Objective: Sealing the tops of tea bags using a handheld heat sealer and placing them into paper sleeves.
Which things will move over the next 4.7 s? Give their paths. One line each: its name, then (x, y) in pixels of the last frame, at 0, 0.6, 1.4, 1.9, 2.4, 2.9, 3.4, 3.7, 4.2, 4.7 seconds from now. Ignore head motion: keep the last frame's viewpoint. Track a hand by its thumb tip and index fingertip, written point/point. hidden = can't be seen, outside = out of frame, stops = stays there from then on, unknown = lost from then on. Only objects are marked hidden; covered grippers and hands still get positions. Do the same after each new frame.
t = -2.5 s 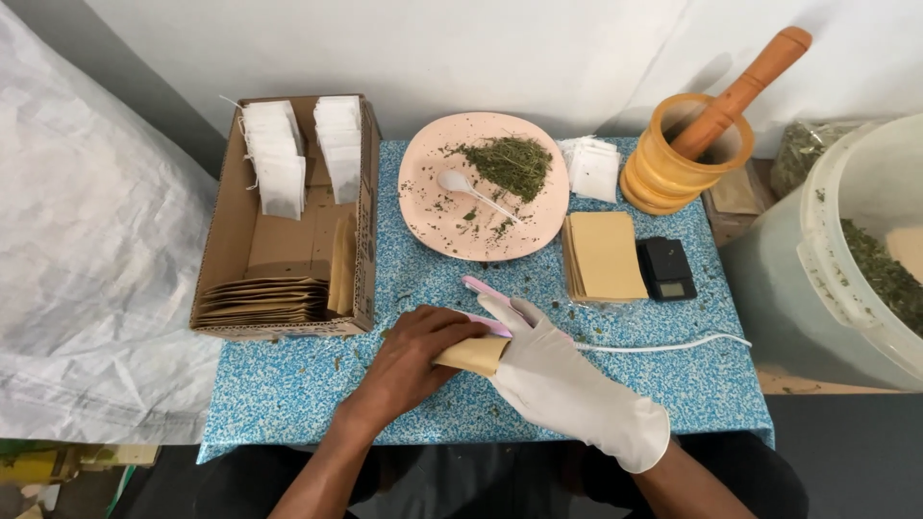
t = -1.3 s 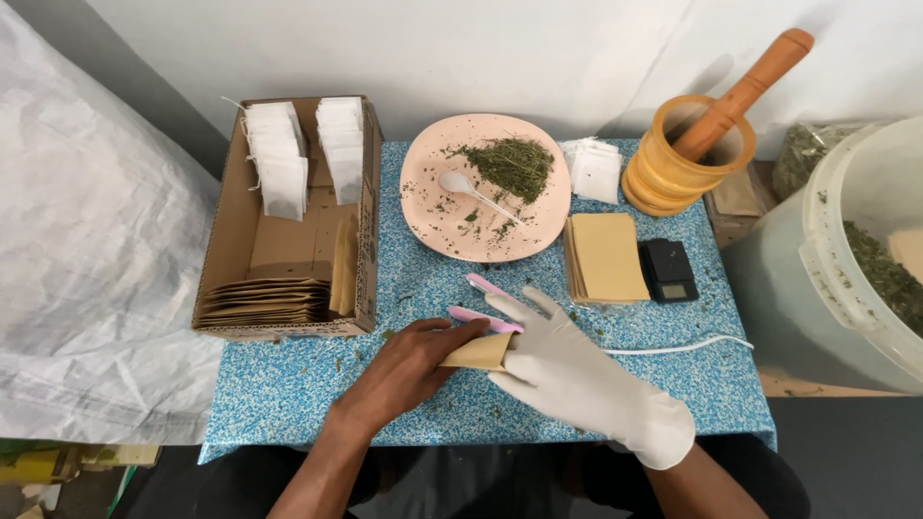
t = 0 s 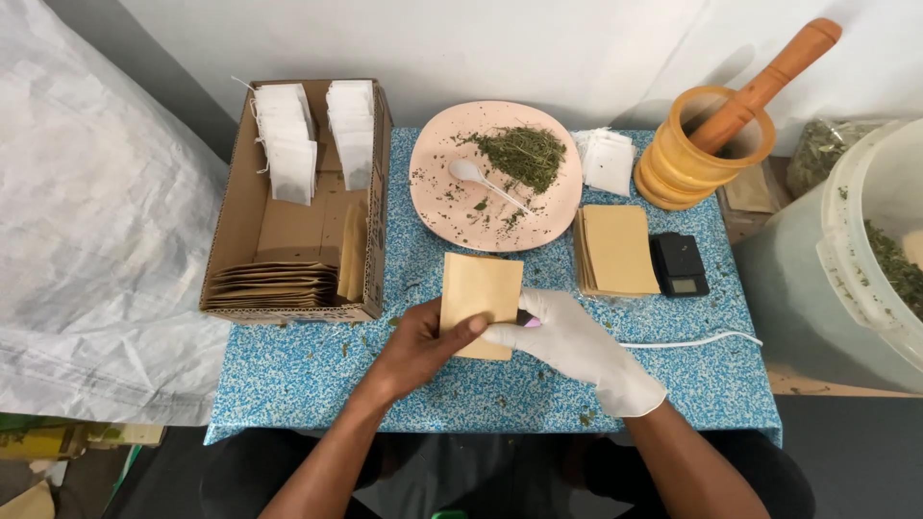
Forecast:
kraft paper sleeve: (480, 306) (478, 313) (476, 328) (475, 337) (479, 340) (474, 345) (475, 346) (474, 348) stops
left hand: (489, 316)/(488, 331) (477, 312)/(485, 305) (473, 316)/(482, 313) (470, 320)/(478, 325) (461, 320)/(462, 336) (458, 321)/(461, 330) (456, 318)/(462, 324) (456, 312)/(463, 318) (448, 306)/(450, 317) (455, 315)/(463, 309)
right hand: (475, 335)/(473, 317) (472, 329)/(467, 332) (471, 326)/(492, 366) (470, 324)/(492, 364) (474, 318)/(499, 357) (477, 316)/(504, 356) (479, 312)/(508, 352) (479, 313)/(510, 352) (477, 311)/(510, 351) (483, 312)/(487, 336)

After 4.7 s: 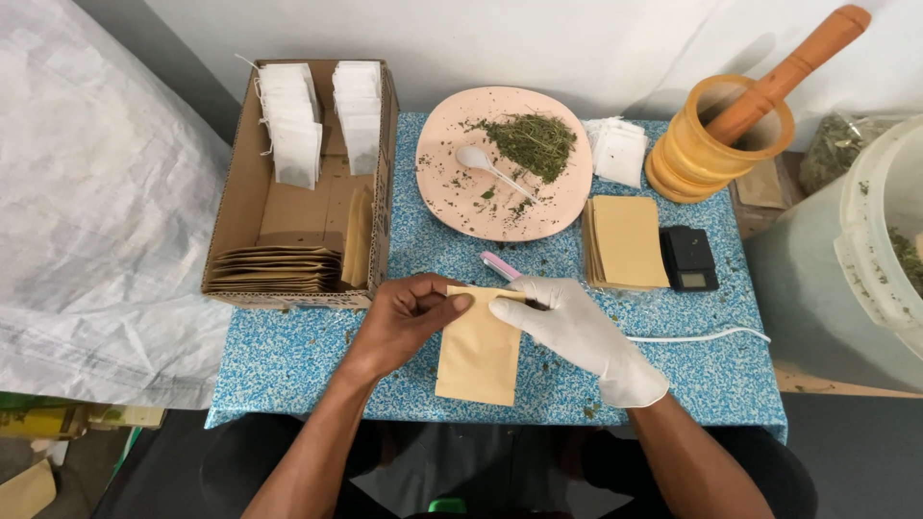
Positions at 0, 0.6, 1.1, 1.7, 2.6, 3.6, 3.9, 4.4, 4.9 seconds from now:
kraft paper sleeve: (480, 345) (483, 308) (460, 286) (458, 287) (478, 303) (487, 311) stops
pink handheld heat sealer: (513, 275) (513, 275) (513, 275) (528, 301) (555, 291) (539, 289) (542, 288) (538, 287) (533, 293)
left hand: (460, 304)/(468, 299) (488, 303)/(497, 303) (460, 282)/(465, 292) (455, 282)/(459, 297) (477, 295)/(483, 305) (473, 308)/(482, 315) (475, 309)/(484, 315) (470, 310)/(479, 314) (474, 304)/(477, 257)
right hand: (489, 302)/(493, 327) (503, 278)/(498, 275) (518, 269)/(532, 252) (516, 315)/(531, 276) (533, 316)/(543, 255) (519, 307)/(515, 263) (520, 304)/(516, 262) (521, 302)/(515, 266) (516, 307)/(506, 273)

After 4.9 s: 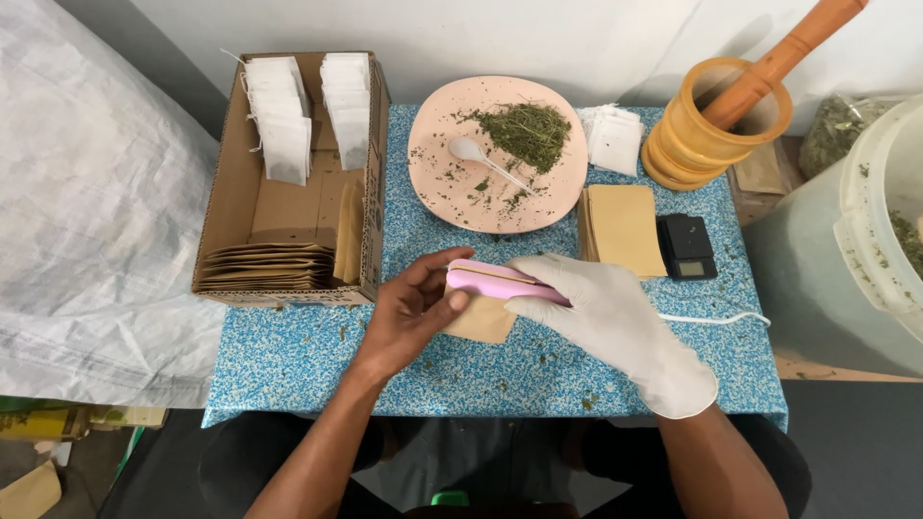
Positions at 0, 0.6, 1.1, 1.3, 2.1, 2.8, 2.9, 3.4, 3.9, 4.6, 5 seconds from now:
kraft paper sleeve: (483, 310) (484, 286) (483, 286) (481, 285) (483, 299) (484, 311) (484, 311) (478, 303) stops
left hand: (468, 298)/(471, 251) (466, 300)/(469, 265) (464, 294)/(466, 259) (461, 291)/(465, 257) (477, 303)/(492, 287) (478, 305)/(506, 291) (482, 303)/(502, 292) (486, 281)/(491, 260) (461, 281)/(456, 236) (462, 286)/(477, 296) (466, 283)/(481, 295)
right hand: (510, 301)/(500, 267) (503, 298)/(491, 266) (499, 292)/(484, 263) (497, 288)/(481, 262) (489, 303)/(490, 280) (498, 295)/(492, 271) (499, 293)/(496, 270) (508, 286)/(506, 264) (522, 282)/(510, 257) (509, 285)/(501, 258) (508, 288)/(500, 254)

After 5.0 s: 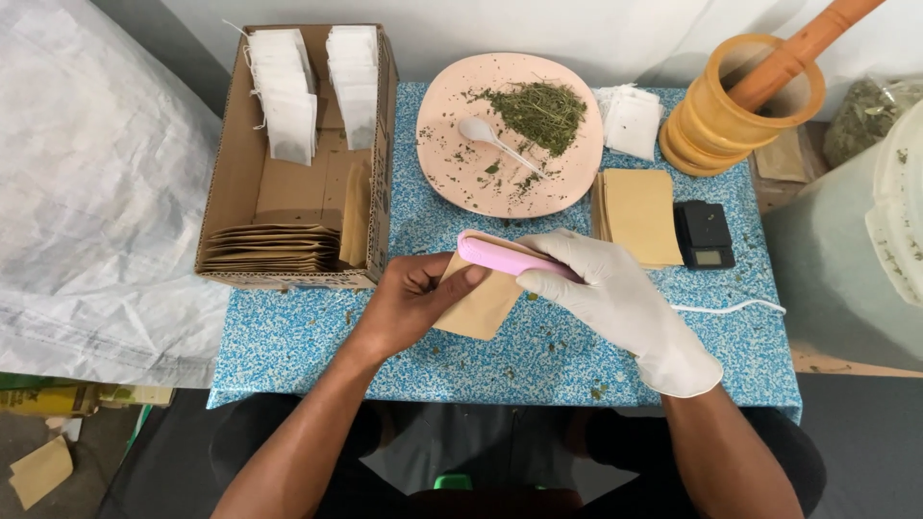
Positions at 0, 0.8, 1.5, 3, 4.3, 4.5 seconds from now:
pink handheld heat sealer: (526, 261) (524, 267) (519, 272) (533, 306) (524, 294) (519, 290)
left hand: (477, 271)/(491, 282) (474, 275)/(480, 237) (479, 279)/(484, 246) (489, 300)/(501, 273) (474, 286)/(484, 272) (469, 279)/(480, 259)
right hand: (520, 276)/(512, 241) (522, 278)/(515, 245) (513, 286)/(506, 254) (509, 285)/(515, 284) (526, 311)/(484, 265) (531, 308)/(490, 268)

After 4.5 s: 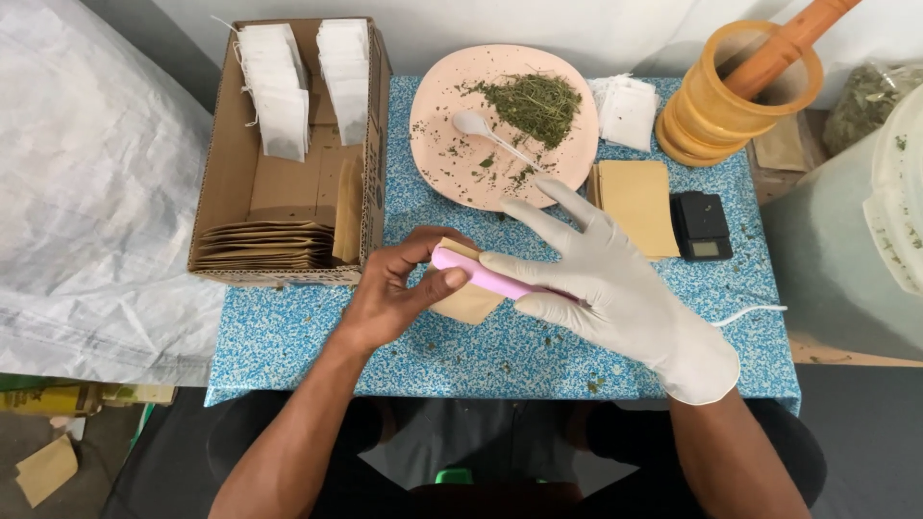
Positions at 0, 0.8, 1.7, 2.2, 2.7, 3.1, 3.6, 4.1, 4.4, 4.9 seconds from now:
pink handheld heat sealer: (511, 284) (515, 288) (528, 300) (520, 288) (512, 278) (511, 272) (517, 272) (518, 273) (514, 267) (524, 252)
left hand: (461, 274)/(473, 253) (464, 283)/(475, 259) (479, 297)/(490, 273) (471, 290)/(480, 254) (462, 280)/(471, 249) (458, 273)/(467, 243) (462, 277)/(471, 246) (473, 281)/(478, 250) (475, 280)/(479, 246) (450, 262)/(469, 278)
right hand: (522, 302)/(480, 262) (519, 281)/(503, 216) (518, 256)/(500, 218) (534, 288)/(468, 241) (552, 285)/(495, 241) (570, 283)/(511, 255) (534, 308)/(519, 212) (502, 288)/(497, 256) (501, 281)/(499, 253) (518, 268)/(515, 237)

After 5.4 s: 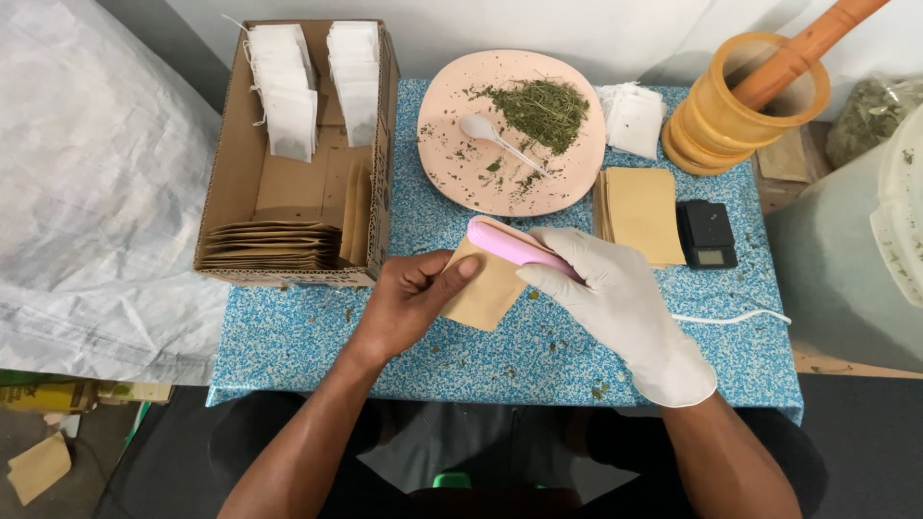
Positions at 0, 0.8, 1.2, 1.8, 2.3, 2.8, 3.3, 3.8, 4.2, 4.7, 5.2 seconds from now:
kraft paper sleeve: (487, 283) (488, 285) (487, 286) (485, 286) (484, 271) (463, 253) (344, 210) (291, 190) (328, 189) (352, 199) (335, 214)
pink handheld heat sealer: (534, 252) (531, 252) (529, 252) (528, 250) (544, 242) (590, 215) (543, 267) (540, 271) stops
left hand: (465, 268)/(481, 279) (460, 264)/(474, 280) (461, 267)/(473, 286) (462, 269)/(475, 285) (459, 263)/(474, 277) (439, 248)/(461, 240) (324, 213)/(343, 225) (270, 193)/(272, 155) (312, 206)/(301, 138) (336, 218)/(349, 163) (333, 144)/(337, 131)
right hand: (524, 270)/(522, 238) (523, 261)/(521, 237) (521, 259)/(521, 236) (519, 263)/(516, 234) (533, 260)/(532, 210) (575, 239)/(587, 177) (523, 284)/(542, 238) (520, 288)/(538, 236) (519, 289)/(529, 237) stops

